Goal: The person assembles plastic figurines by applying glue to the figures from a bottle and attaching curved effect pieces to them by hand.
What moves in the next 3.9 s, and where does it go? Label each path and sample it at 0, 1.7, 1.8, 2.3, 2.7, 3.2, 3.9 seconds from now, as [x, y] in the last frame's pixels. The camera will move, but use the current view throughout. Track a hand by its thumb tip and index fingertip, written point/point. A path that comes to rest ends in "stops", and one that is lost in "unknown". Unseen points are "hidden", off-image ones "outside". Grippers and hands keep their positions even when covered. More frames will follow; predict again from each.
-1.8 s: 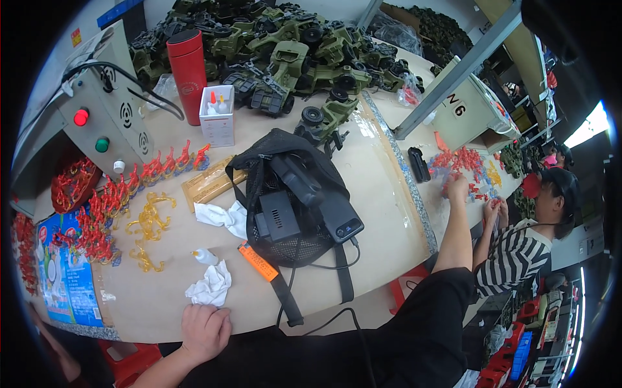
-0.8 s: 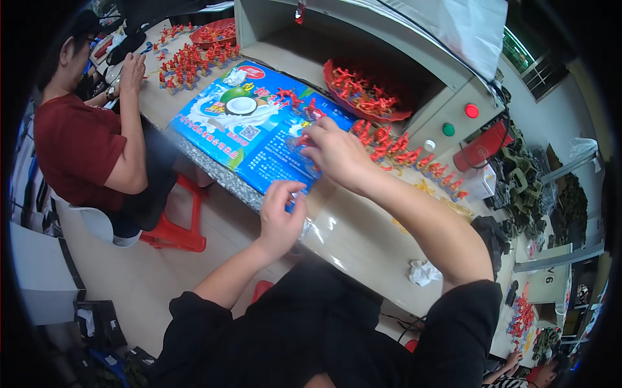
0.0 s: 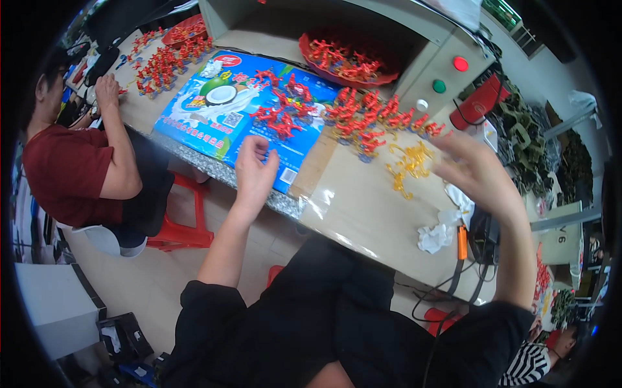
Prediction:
small white glue bottle: [450, 216] [438, 225] [435, 225] [434, 231] [427, 239] [426, 240] [436, 233]
left hand: [276, 153]/[266, 144] [389, 226]/[395, 209] [390, 226]/[395, 208] [389, 231]/[388, 206] [389, 233]/[388, 211] [391, 236]/[389, 211] [388, 229]/[385, 197]
right hand: [441, 172]/[442, 150] [451, 230]/[445, 217] [451, 229]/[443, 217] [442, 234]/[442, 224] [434, 243]/[434, 232] [430, 242]/[432, 233] [450, 237]/[444, 228]

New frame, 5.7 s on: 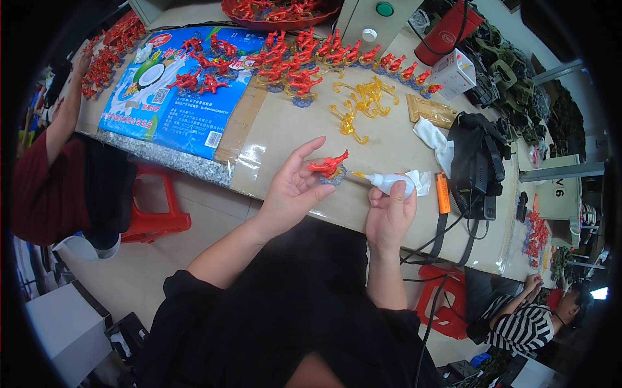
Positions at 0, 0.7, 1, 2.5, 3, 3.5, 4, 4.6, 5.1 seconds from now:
red figurine with blue base: [330, 168] [336, 170] [337, 170] [340, 159] [340, 161] [339, 162] [332, 154] [323, 145] [311, 139]
small white glue bottle: [393, 184] [391, 183] [391, 184] [405, 187] [397, 191] [393, 191] [390, 192] [421, 149] [419, 149]
left hand: [334, 190]/[323, 139] [340, 195]/[332, 141] [340, 196]/[331, 142] [336, 180]/[336, 161] [336, 182]/[338, 163] [334, 183]/[339, 166] unknown
right hand: [403, 183]/[396, 179] [409, 182]/[402, 177] [408, 183]/[401, 176] [416, 188]/[412, 179] [396, 189]/[405, 182] [388, 189]/[400, 183] [381, 190]/[396, 185] [419, 150]/[435, 140] [384, 145]/[385, 143]

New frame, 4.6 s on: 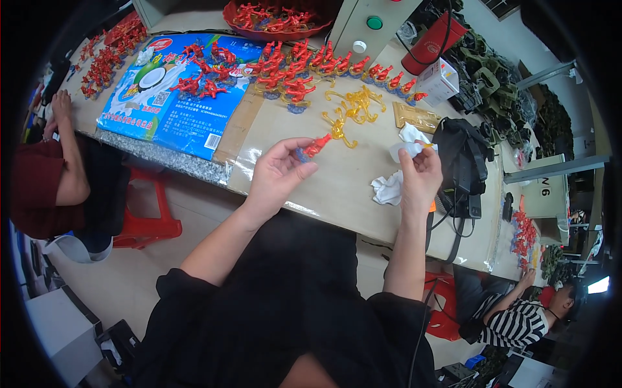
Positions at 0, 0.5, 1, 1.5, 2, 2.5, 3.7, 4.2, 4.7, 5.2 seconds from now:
red figurine with blue base: [314, 148] [303, 143] [300, 142] [313, 144] [325, 147] [331, 147] [332, 150] [328, 156] [325, 158] [325, 160]
curved translucent yellow effect piece: [340, 134] [340, 134] [342, 139] [367, 158] [375, 159] [339, 158] [326, 159] [319, 163] [315, 164] [314, 164]
left hand: [318, 171]/[314, 145] [299, 161]/[305, 139] [297, 162]/[304, 141] [308, 161]/[317, 143] [317, 164]/[326, 149] [316, 161]/[329, 150] [321, 163]/[330, 152] [324, 171]/[335, 161] [320, 173]/[328, 162] [321, 175]/[328, 166]
right hand: [404, 153]/[419, 144] [371, 148]/[371, 147] [340, 135]/[341, 132] [366, 167]/[367, 153] [367, 165]/[364, 156] [351, 166]/[349, 157] [343, 165]/[341, 161] [339, 171]/[337, 169] [335, 173]/[334, 172] [333, 177]/[333, 174]

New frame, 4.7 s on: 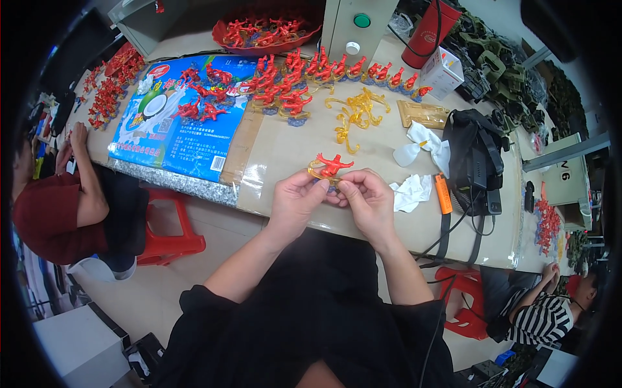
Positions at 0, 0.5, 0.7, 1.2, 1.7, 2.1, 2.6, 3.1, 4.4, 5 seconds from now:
left hand: [328, 184]/[335, 173] [328, 186]/[335, 177] [329, 189]/[336, 175] [330, 186]/[338, 174] [328, 189]/[337, 179] [326, 188]/[338, 180] [329, 190]/[342, 181] [331, 197]/[337, 183] [334, 188]/[346, 176] [332, 191]/[344, 180]
right hand: [343, 183]/[342, 182] [341, 187]/[341, 185] [342, 191]/[344, 181] [341, 190]/[346, 182] [341, 191]/[346, 184] [341, 194]/[345, 185] [343, 193]/[348, 187] [340, 198]/[345, 192] [347, 191]/[351, 184] [345, 192]/[349, 186]

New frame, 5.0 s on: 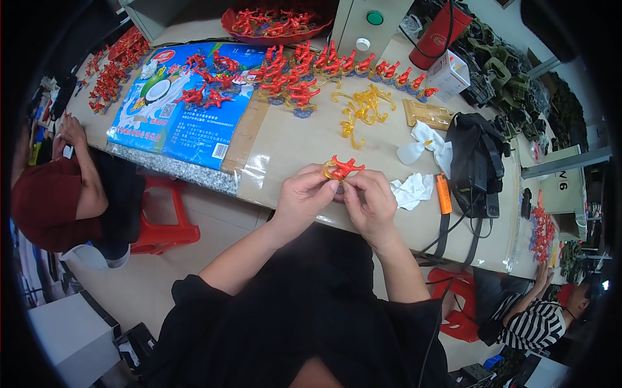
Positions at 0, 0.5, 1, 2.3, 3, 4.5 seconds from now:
red figurine with blue base: [344, 170] [342, 168] [342, 169] [334, 161] [334, 161] [336, 174]
curved translucent yellow effect piece: [329, 173] [329, 171] [328, 170] [319, 163] [318, 163] [341, 183]
left hand: [335, 184]/[347, 174] [336, 183]/[344, 172] [341, 182]/[347, 173] [329, 170]/[335, 173] [329, 170]/[335, 173] [330, 187]/[334, 171]
right hand: [347, 186]/[353, 180] [347, 184]/[350, 178] [346, 188]/[354, 179] [346, 183]/[346, 176] [344, 182]/[345, 180] [338, 195]/[347, 175]

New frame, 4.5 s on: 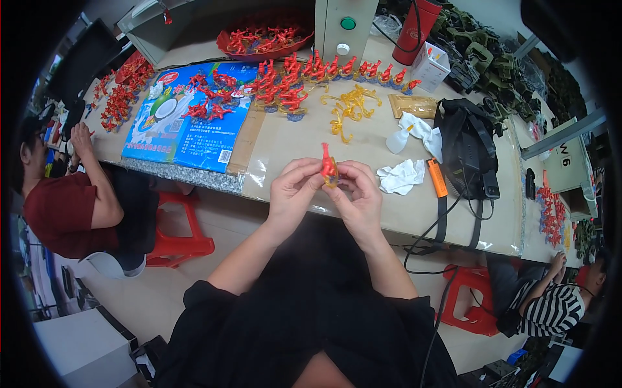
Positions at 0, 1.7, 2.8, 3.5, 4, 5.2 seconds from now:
red figurine with blue base: [328, 167] [322, 167] [327, 169] [324, 166] [315, 169] [326, 169]
left hand: [323, 180]/[325, 165] [323, 172]/[328, 162] [327, 173]/[332, 161] [320, 169]/[325, 160] [311, 173]/[318, 163] [326, 174]/[332, 164]
right hand: [331, 186]/[338, 167] [338, 171]/[341, 171] [341, 167]/[343, 169] [335, 169]/[335, 166] [326, 172]/[328, 171] [338, 173]/[340, 172]

